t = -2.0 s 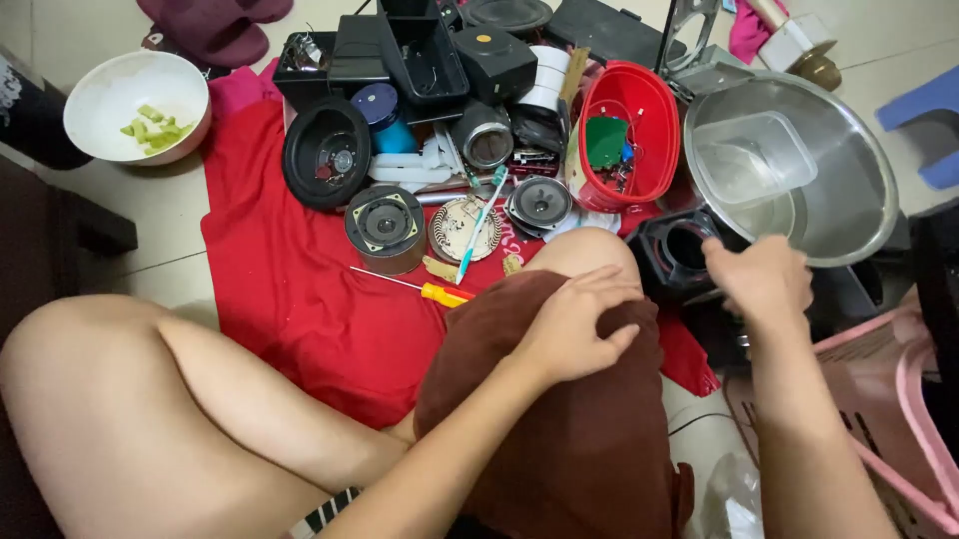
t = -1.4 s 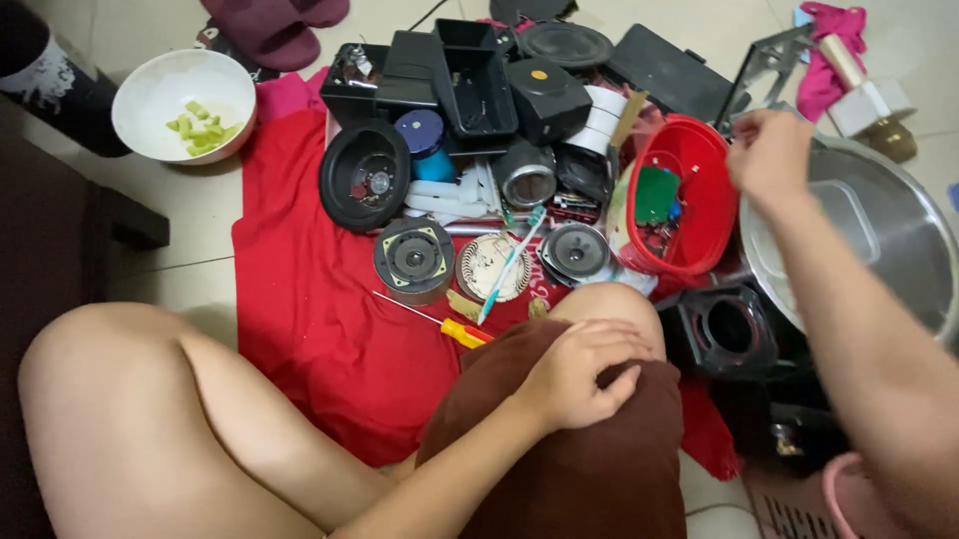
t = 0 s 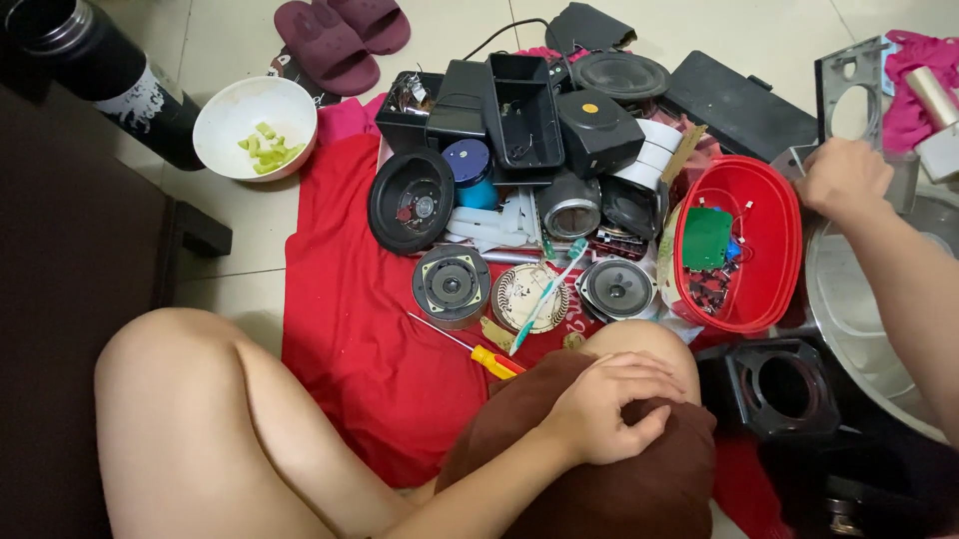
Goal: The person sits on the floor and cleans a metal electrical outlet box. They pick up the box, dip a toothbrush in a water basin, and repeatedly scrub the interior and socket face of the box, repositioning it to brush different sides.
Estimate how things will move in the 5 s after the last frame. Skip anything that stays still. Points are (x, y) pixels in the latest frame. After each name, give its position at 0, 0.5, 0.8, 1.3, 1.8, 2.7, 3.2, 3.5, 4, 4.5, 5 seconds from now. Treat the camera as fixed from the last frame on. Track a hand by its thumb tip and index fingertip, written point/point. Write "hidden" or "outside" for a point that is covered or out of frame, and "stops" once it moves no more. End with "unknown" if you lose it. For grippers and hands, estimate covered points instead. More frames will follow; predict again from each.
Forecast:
gray outlet box: (877, 177) (874, 162) (843, 167) (844, 147) (860, 126) (511, 310) (333, 377) (344, 364) (375, 344) (380, 339) (380, 339)
gray faceplate with round hole: (851, 96) (819, 98) (794, 106) (773, 95) stops
gray rectangular mesh cover: hidden hidden hidden hidden hidden (586, 251) (392, 324) (398, 322) (418, 320) (431, 332) (431, 332)
left hand: (660, 417)/(679, 403) (663, 415)/(679, 401) (662, 420)/(679, 406) (670, 423)/(686, 409) (670, 432)/(684, 421) (365, 432)/(367, 413) (244, 442)/(246, 445) (254, 438)/(254, 439) (269, 435)/(265, 433) (282, 436)/(274, 438) (307, 414)/(299, 417)
right hand: (806, 185)/(814, 179) (799, 171)/(811, 169) (806, 176)/(825, 154) (818, 165)/(834, 155) (848, 149)/(860, 128) (560, 392)/(557, 378) (352, 431)/(361, 423) (363, 413)/(377, 410) (427, 411)/(404, 404) (400, 444)/(362, 436) (513, 430)/(511, 424)

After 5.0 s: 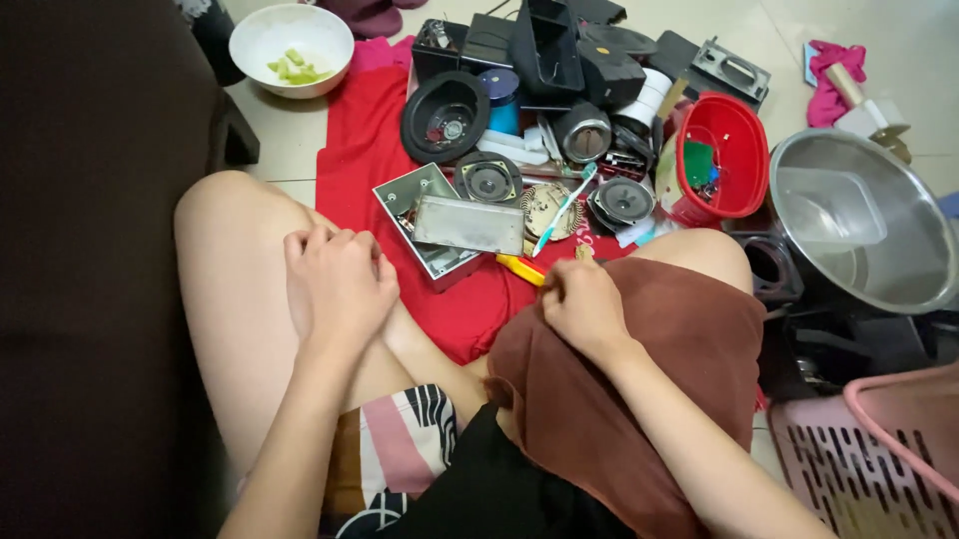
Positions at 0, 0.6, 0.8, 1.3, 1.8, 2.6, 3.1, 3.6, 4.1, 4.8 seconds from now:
gray faceplate with round hole: (730, 70) (730, 70) (730, 70) (730, 70) (730, 70) (730, 70) (730, 70) (730, 70) (717, 85) (711, 116)
left hand: (381, 259)/(374, 260) (387, 263)/(375, 266) (388, 263)/(376, 266) (403, 264)/(392, 263) (410, 269)/(395, 267) (480, 190)/(482, 194) (707, 249)/(695, 257) (678, 244)/(660, 253) (670, 237)/(660, 239) (666, 246)/(652, 253)
right hand: (551, 291)/(548, 287) (530, 324)/(518, 299) (530, 342)/(523, 317) (545, 327)/(539, 311) (558, 266)/(567, 279) (628, 206)/(627, 204) (765, 172)/(759, 182) (738, 130)/(738, 125) (704, 140)/(720, 105) (710, 152)/(715, 147)

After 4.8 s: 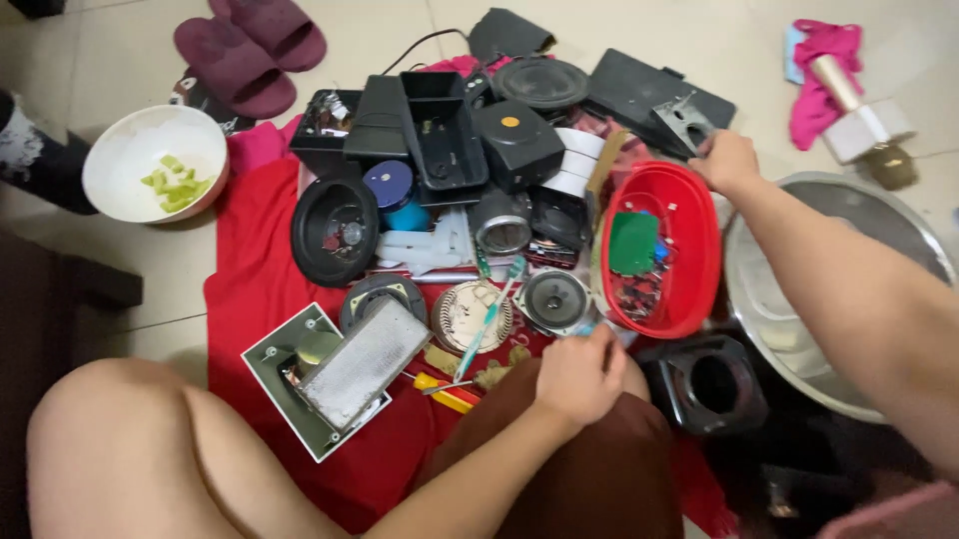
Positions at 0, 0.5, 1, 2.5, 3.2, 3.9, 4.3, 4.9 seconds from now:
gray faceplate with round hole: (686, 123) (704, 172) (392, 484) (236, 525) outside (367, 492) (255, 467) (238, 251)
gray rectangular mesh cover: (366, 361) (366, 361) (366, 361) (398, 326) (421, 513) (411, 517) (313, 475) (252, 260)
left hand: (618, 349)/(606, 349) (607, 388)/(617, 371) (465, 505)/(461, 466) (240, 537)/(254, 479) (364, 488)/(386, 495) (413, 534)/(401, 485) (297, 499)/(285, 449) (261, 276)/(227, 273)
right hand: (694, 161)/(699, 152) (689, 225)/(705, 213) (428, 500)/(434, 488) (429, 323)/(439, 332) (459, 451)/(464, 437) (425, 457)/(449, 433) (487, 421)/(493, 403) (483, 425)/(487, 411)

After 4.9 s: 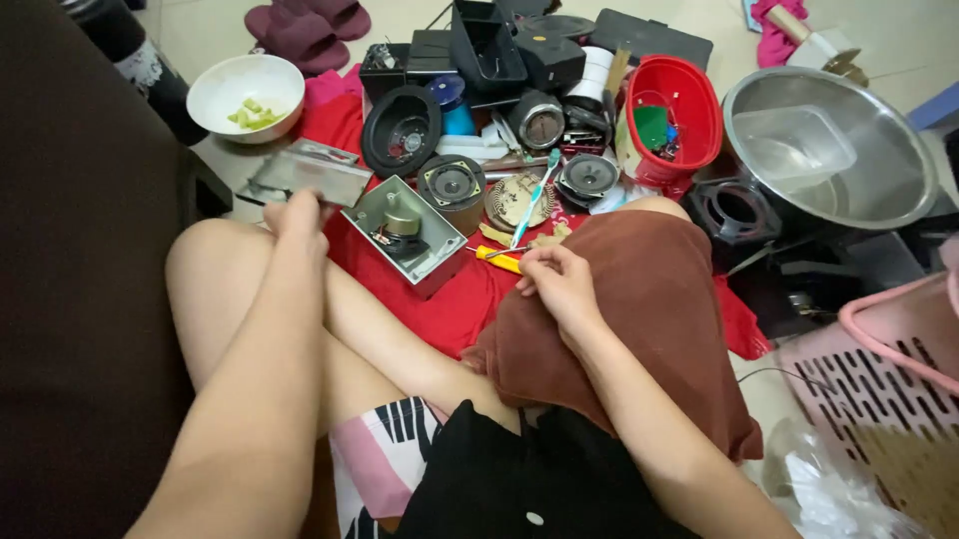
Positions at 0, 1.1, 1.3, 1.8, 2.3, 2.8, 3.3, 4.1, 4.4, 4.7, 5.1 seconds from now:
gray outlet box: (406, 234) (406, 234) (406, 234) (397, 216) (404, 236) (424, 267) (417, 271) stops
gray faceplate with round hole: (300, 169) (393, 147) stops
gray rectangular mesh cover: (310, 180) (382, 159) (366, 156) (361, 171) stops
small speaker driver with brass-colored magnet: (400, 232) (400, 232) (400, 232) (403, 226) (412, 244) (433, 274) (434, 283) (445, 277) (438, 266) (442, 275) hidden
left hand: (317, 193)/(285, 196) (374, 163)/(357, 191) (369, 159)/(350, 191) (375, 219)/(342, 214) (372, 246)/(352, 237) (404, 273)/(387, 248) (425, 289)/(399, 244) (422, 290)/(386, 233) (424, 278)/(386, 229) (429, 257)/(388, 234) (423, 243)/(392, 234)
right hand: (521, 264)/(522, 259) (517, 286)/(513, 282) (513, 285)/(509, 279) (479, 301)/(482, 300) (488, 290)/(486, 287) (474, 280)/(474, 282) (439, 318)/(441, 281) (435, 297)/(454, 268) (435, 287)/(455, 268) (439, 275)/(448, 273) (433, 266)/(440, 264)

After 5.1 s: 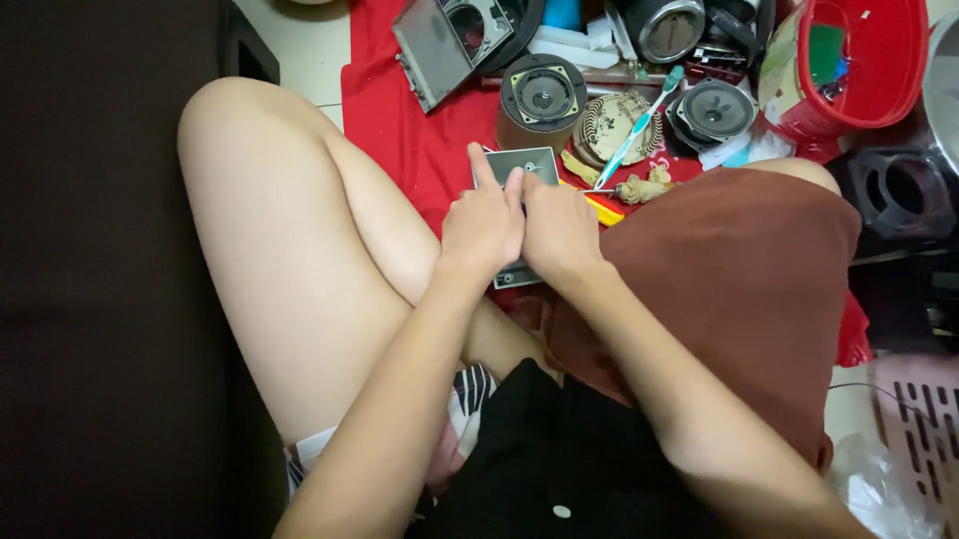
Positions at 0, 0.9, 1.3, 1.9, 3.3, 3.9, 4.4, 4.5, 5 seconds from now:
gray outlet box: (520, 214) (526, 221) (527, 225) (519, 231) (515, 236) (511, 235) stops
small speaker driver with brass-colored magnet: hidden hidden hidden (530, 201) (459, 6) (452, 5) (459, 19) stops
left hand: (514, 171)/(471, 150) (517, 168)/(478, 150) (516, 170)/(478, 154) (499, 150)/(478, 162) (468, 159)/(467, 171) (467, 160)/(463, 168) (476, 162)/(467, 165) stops
right hand: (518, 202)/(523, 198) (537, 231)/(529, 192) (530, 231)/(527, 194) (524, 231)/(524, 171) (478, 22)/outside (473, 26)/outside (499, 80)/(478, 60) (527, 109)/(511, 95) (615, 216)/(601, 198)

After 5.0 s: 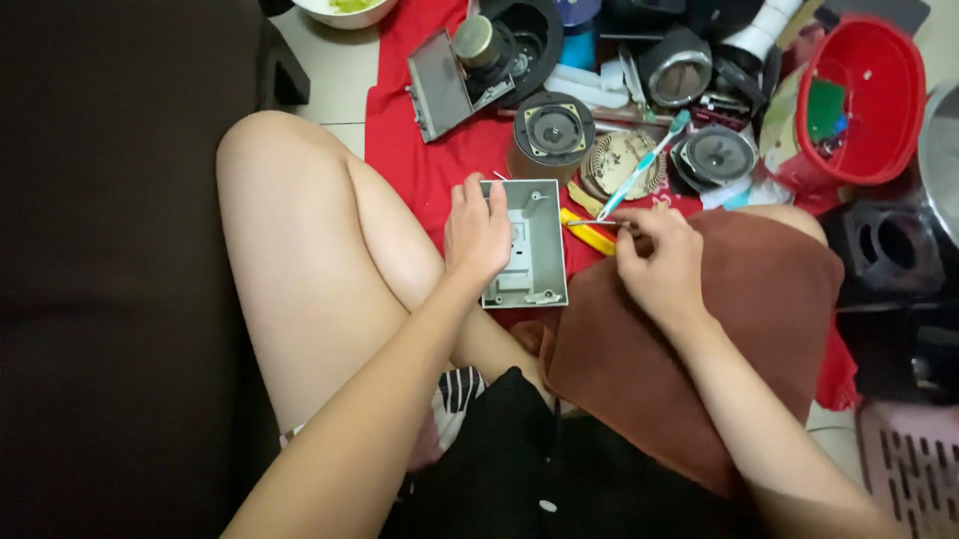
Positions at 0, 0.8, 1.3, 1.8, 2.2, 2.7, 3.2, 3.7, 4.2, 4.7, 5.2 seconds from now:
gray outlet box: (521, 244) (540, 223) (538, 235) (542, 232) (540, 229) (536, 235) (529, 240) stops
teal and white toothbrush: (644, 165) (644, 165) (644, 165) (657, 155) (660, 152) (690, 188) (936, 192) outside outside outside (761, 186)
left hand: (496, 183)/(483, 181) (502, 241)/(504, 215) (506, 271)/(486, 201) (521, 287)/(496, 207) (517, 276)/(495, 202) (516, 276)/(497, 204) (799, 264)/(821, 199) (825, 265)/(837, 229) (824, 263)/(842, 231) (820, 273)/(830, 251) (655, 206)/(681, 172)
right hand: (626, 238)/(614, 220) (596, 283)/(595, 268) (624, 204)/(631, 217) (614, 203)/(648, 197) (645, 171)/(640, 188) (681, 237)/(677, 228) (931, 238)/(914, 231) outside outside outside (765, 242)/(775, 232)

